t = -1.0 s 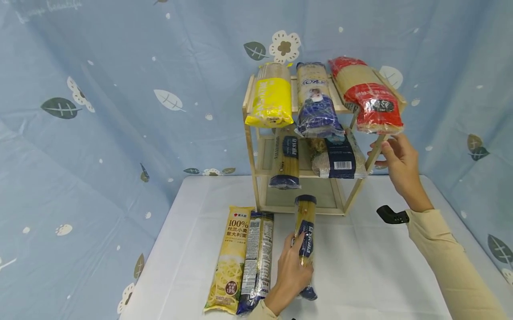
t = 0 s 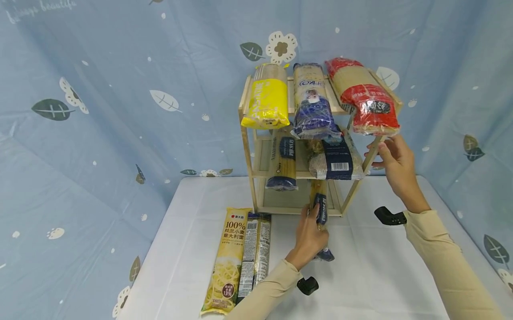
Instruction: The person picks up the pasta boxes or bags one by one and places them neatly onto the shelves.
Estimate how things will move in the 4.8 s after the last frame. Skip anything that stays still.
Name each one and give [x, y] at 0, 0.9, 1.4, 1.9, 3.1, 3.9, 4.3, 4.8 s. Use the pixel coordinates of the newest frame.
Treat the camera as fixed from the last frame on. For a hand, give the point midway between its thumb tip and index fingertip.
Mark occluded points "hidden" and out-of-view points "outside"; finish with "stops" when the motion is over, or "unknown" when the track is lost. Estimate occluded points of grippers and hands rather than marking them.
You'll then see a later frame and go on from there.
spaghetti pack with navy label: [320, 212] [326, 194] [327, 192] [328, 196] stops
left hand: [321, 217] [326, 200] [329, 202] [334, 205] [322, 230] [292, 250] [277, 257] [266, 268]

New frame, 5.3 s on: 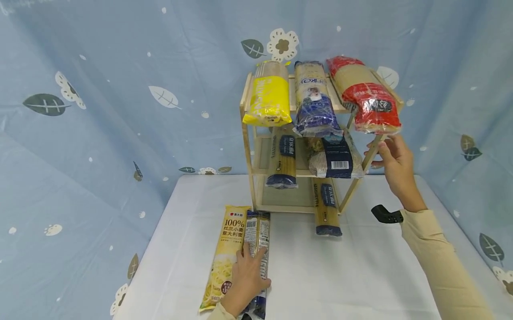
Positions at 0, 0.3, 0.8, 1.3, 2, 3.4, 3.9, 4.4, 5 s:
dark blue pasta pack with barcode: [256, 261] [256, 262] [256, 261] [270, 261] [284, 241] [301, 199] [304, 195] stops
left hand: [267, 267] [266, 265] [258, 261] [268, 260] [282, 239] [302, 197] [302, 192] [305, 195] [307, 198]

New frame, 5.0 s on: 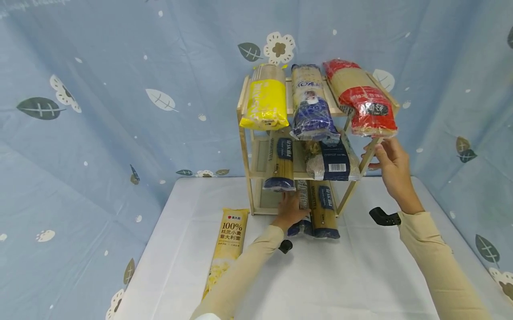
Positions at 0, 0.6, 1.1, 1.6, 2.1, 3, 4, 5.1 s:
long yellow spaghetti bag: [225, 261] [225, 261] [225, 261] [225, 261] [225, 261] [228, 264] [231, 266] [254, 262]
left hand: [305, 200] [294, 209] [278, 215] [247, 228] [233, 242] [236, 262] [235, 266] [259, 264]

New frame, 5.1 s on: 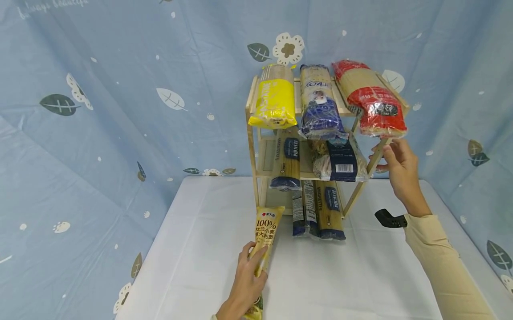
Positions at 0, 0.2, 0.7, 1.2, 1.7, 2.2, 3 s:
long yellow spaghetti bag: [259, 260] [264, 259] [274, 243] [275, 221] [279, 205] [282, 198] [282, 198]
left hand: [264, 263] [268, 260] [277, 241] [279, 220] [281, 204] [285, 198] [283, 196]

